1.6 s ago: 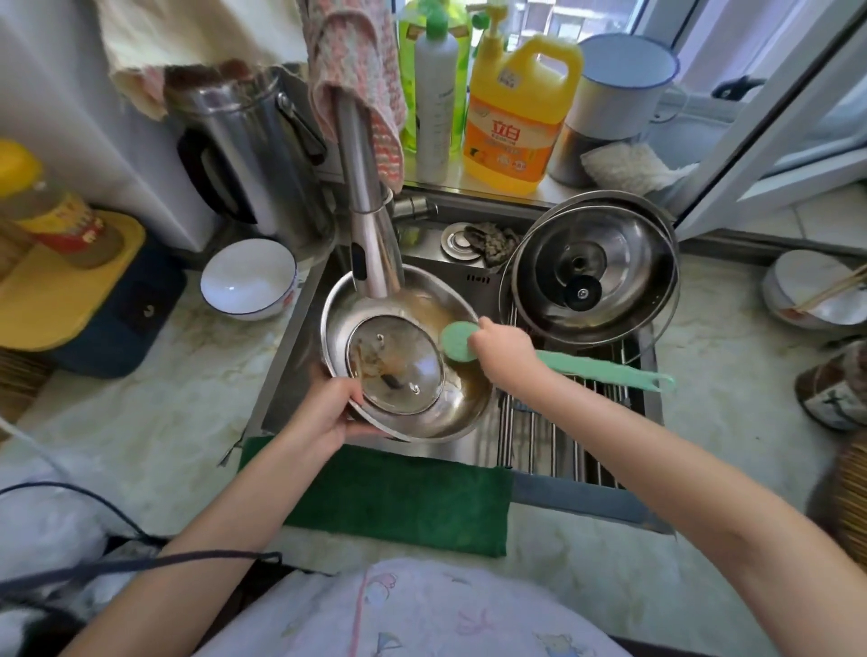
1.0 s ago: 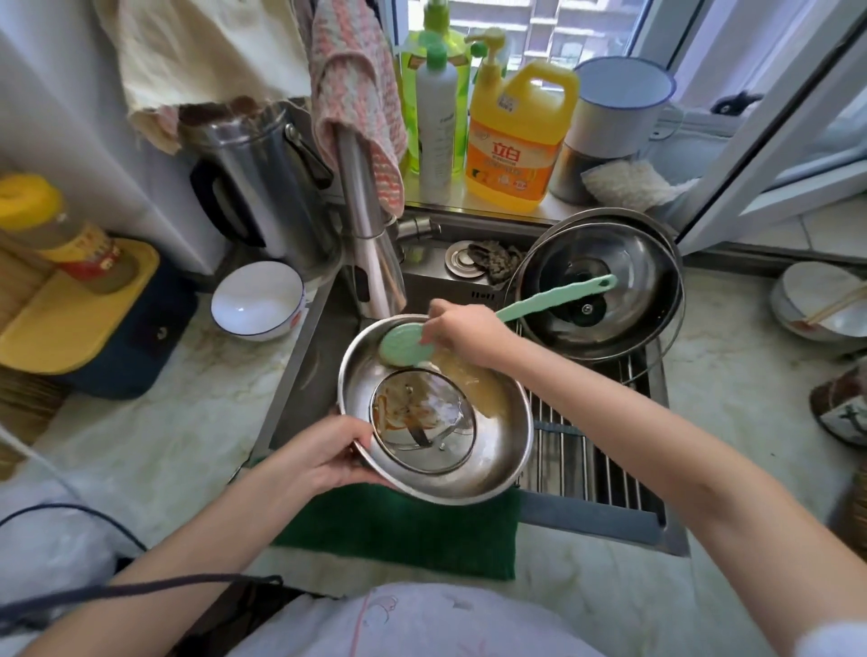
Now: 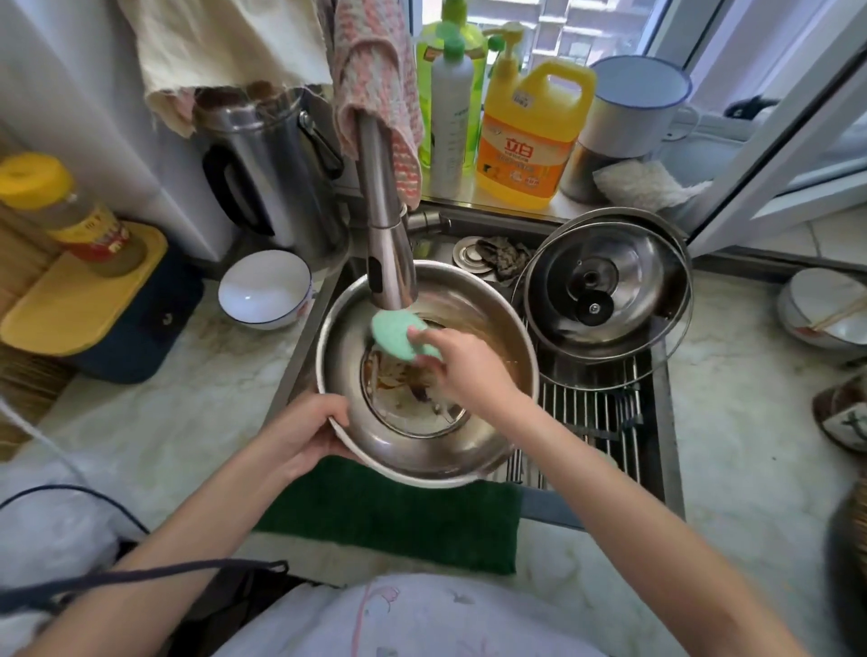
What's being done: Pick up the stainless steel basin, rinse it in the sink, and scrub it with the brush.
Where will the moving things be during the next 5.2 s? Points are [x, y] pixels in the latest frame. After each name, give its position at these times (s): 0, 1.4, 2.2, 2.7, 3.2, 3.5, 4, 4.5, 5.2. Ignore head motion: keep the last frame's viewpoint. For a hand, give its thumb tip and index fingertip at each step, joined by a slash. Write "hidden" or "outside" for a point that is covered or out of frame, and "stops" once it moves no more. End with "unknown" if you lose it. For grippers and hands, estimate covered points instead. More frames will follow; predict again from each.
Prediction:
stainless steel basin-shaped lid with glass center: [424, 374] [410, 353] [397, 341] [403, 361] [438, 391] [431, 389] [418, 356] [459, 349] [491, 339]
green long-handled scrub brush: [454, 363] [549, 444] [532, 418] [556, 436] [542, 321] [488, 395] [588, 375] [569, 345] [570, 317]
left hand: [349, 427]/[375, 407] [361, 418]/[354, 363] [340, 409]/[337, 361] [354, 418]/[344, 356] [364, 436]/[391, 421] [358, 443]/[386, 425] [355, 420]/[377, 398] [396, 420]/[394, 401] [476, 420]/[474, 384]
right hand: [423, 357]/[407, 333] [452, 431]/[431, 410] [444, 420]/[428, 406] [449, 432]/[451, 429] [468, 325]/[439, 305] [416, 419]/[390, 416] [524, 339]/[562, 301] [550, 317]/[542, 323] [563, 304]/[546, 292]

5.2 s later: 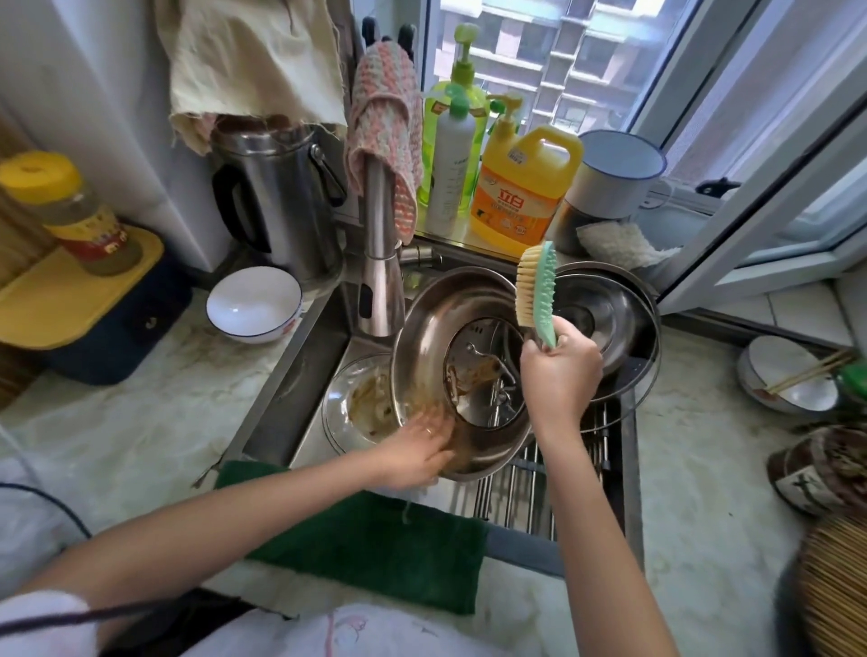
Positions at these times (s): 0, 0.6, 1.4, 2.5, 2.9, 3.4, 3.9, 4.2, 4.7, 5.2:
stainless steel basin-shaped lid with glass center: [470, 373] [476, 379] [465, 403] [490, 336] [447, 381] [377, 383] [381, 391] [390, 394] stops
green long-handled scrub brush: [545, 359] [563, 383] [563, 441] [558, 423] [547, 407] [478, 286] [471, 299] [476, 295] stops
left hand: [449, 452]/[450, 416] [398, 424]/[401, 362] [380, 397]/[371, 365] [404, 433]/[400, 411] [394, 462]/[410, 456] [322, 459]/[334, 443] [324, 457]/[341, 448] [322, 459]/[339, 453] stops
right hand: [540, 345]/[524, 333] [554, 361]/[553, 363] [544, 406]/[554, 395] [544, 373]/[547, 355] [532, 367]/[532, 367] [450, 250]/[447, 258] [437, 271]/[438, 274] stops

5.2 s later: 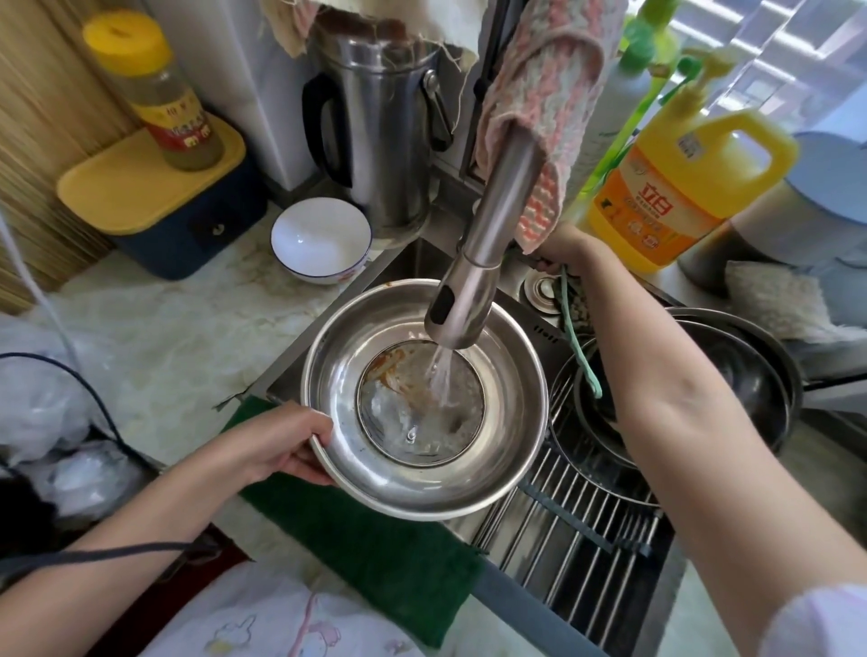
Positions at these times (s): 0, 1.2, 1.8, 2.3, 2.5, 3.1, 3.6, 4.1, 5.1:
stainless steel basin-shaped lid with glass center: [424, 400] [418, 398] [412, 407] [416, 408] [416, 406] [403, 398] [394, 368] [402, 380] [434, 449]
green long-handled scrub brush: [565, 298] [540, 252] [570, 304] [573, 306] [573, 306] [577, 398] [589, 447] [549, 414] [538, 384]
left hand: [330, 446]/[349, 445] [328, 442]/[350, 444] [325, 453]/[343, 454] [325, 448]/[342, 454] [324, 444]/[340, 452] [312, 424]/[337, 420] [314, 407]/[344, 382] [318, 419]/[354, 396] [334, 463]/[360, 453]
right hand: [534, 258]/[529, 254] [525, 254]/[534, 252] [524, 254]/[535, 248] [526, 257]/[537, 252] [525, 257]/[537, 249] [527, 328]/[535, 312] [485, 420]/[475, 409] [480, 354]/[474, 345] [476, 370]/[442, 352]

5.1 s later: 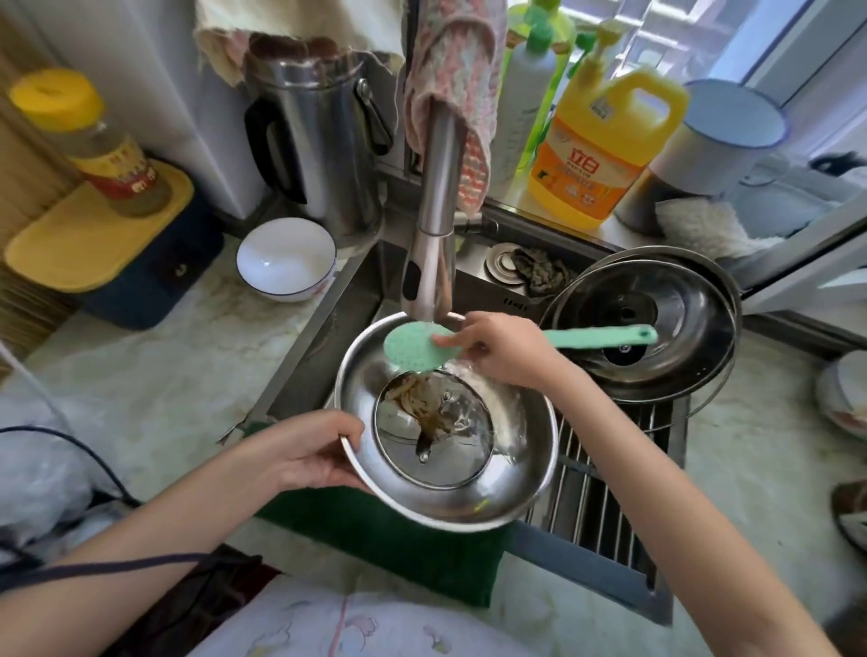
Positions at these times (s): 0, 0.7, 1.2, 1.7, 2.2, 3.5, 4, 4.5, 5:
stainless steel basin-shaped lid with glass center: [443, 423] [422, 434] [438, 423] [372, 381] [385, 341] [388, 342] [437, 373] [420, 365] [428, 353]
green long-handled scrub brush: [522, 341] [465, 357] [427, 373] [572, 414] [562, 400] [525, 444] [478, 405] [603, 416] [541, 428]
left hand: [354, 456]/[374, 445] [354, 481]/[383, 469] [359, 472]/[392, 458] [304, 443]/[334, 415] [337, 405]/[343, 372] [338, 417]/[349, 394] [361, 429]/[383, 414] [357, 430]/[372, 414] [354, 414]/[376, 397]
right hand: [463, 343]/[429, 334] [447, 340]/[438, 327] [398, 347]/[374, 323] [488, 356]/[484, 342] [486, 364]/[472, 346] [427, 417]/[429, 413] [410, 382]/[380, 366] [516, 357]/[544, 308] [521, 383]/[513, 374]

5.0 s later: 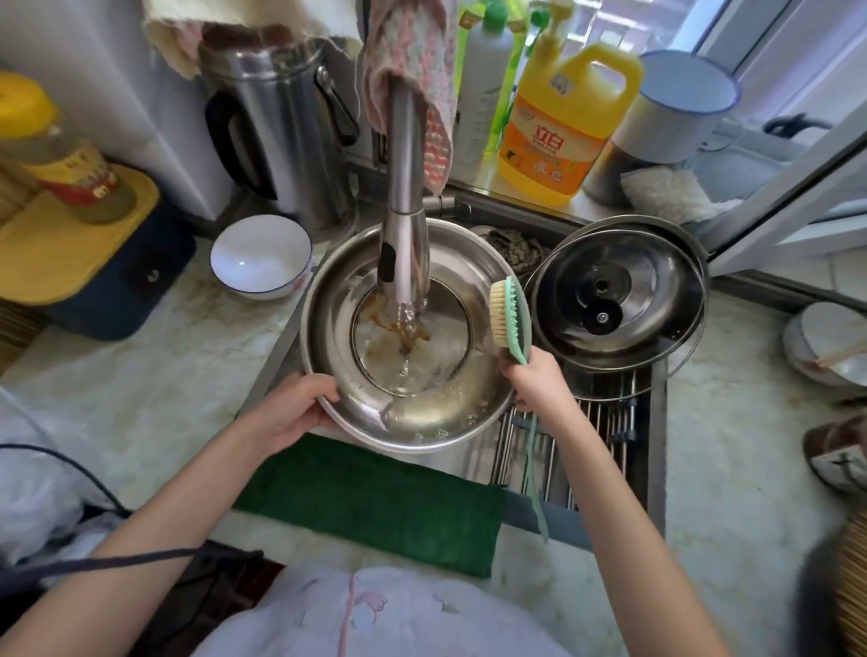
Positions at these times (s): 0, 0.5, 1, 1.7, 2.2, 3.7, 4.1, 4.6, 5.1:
stainless steel basin-shaped lid with glass center: [410, 336] [477, 339] [495, 341] [483, 353] [432, 319] [465, 322] [454, 337] [411, 371] [427, 405]
green long-handled scrub brush: [527, 400] [574, 354] [579, 336] [593, 382] [512, 381] [550, 272] [618, 377] [563, 332] [535, 350]
left hand: [342, 401]/[363, 383] [416, 385]/[427, 337] [452, 404]/[450, 356] [410, 424]/[406, 414] [348, 352]/[360, 372] [475, 369]/[485, 379] [411, 313]/[421, 346] [336, 332]/[361, 337] [356, 350]/[376, 359]
right hand: [504, 358]/[496, 351] [571, 324]/[565, 338] [572, 317]/[566, 332] [575, 345]/[574, 349] [500, 351]/[495, 349] [525, 251]/[540, 285] [597, 306]/[586, 304] [545, 319]/[555, 273] [441, 306]/[429, 298]

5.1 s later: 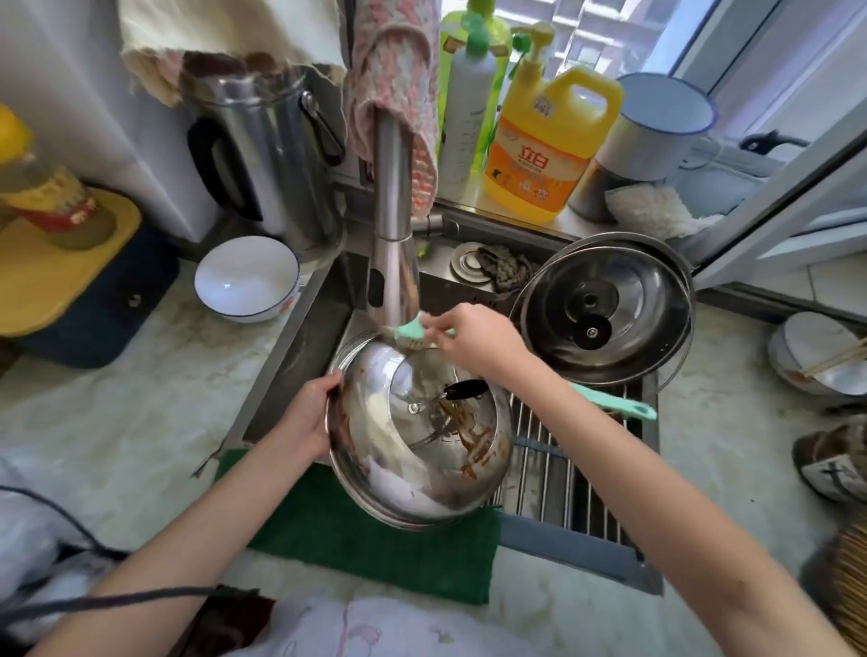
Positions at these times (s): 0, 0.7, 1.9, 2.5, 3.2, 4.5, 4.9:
stainless steel basin-shaped lid with glass center: [419, 428] [422, 420] [450, 416] [438, 436] [434, 438] [433, 437] [433, 430]
green long-handled scrub brush: [526, 370] [473, 368] [500, 386] [513, 451] [538, 358] [508, 351] [471, 365]
left hand: [345, 374]/[365, 382] [353, 368]/[378, 372] [385, 339]/[408, 357] [363, 370]/[385, 389] [355, 370]/[376, 387] [361, 360]/[378, 377] [360, 362]/[377, 383]
right hand: [430, 328]/[418, 320] [381, 363]/[365, 353] [462, 398]/[467, 391] [454, 400]/[464, 418] [437, 323]/[457, 322] [420, 343]/[408, 317] [396, 399]/[371, 374]

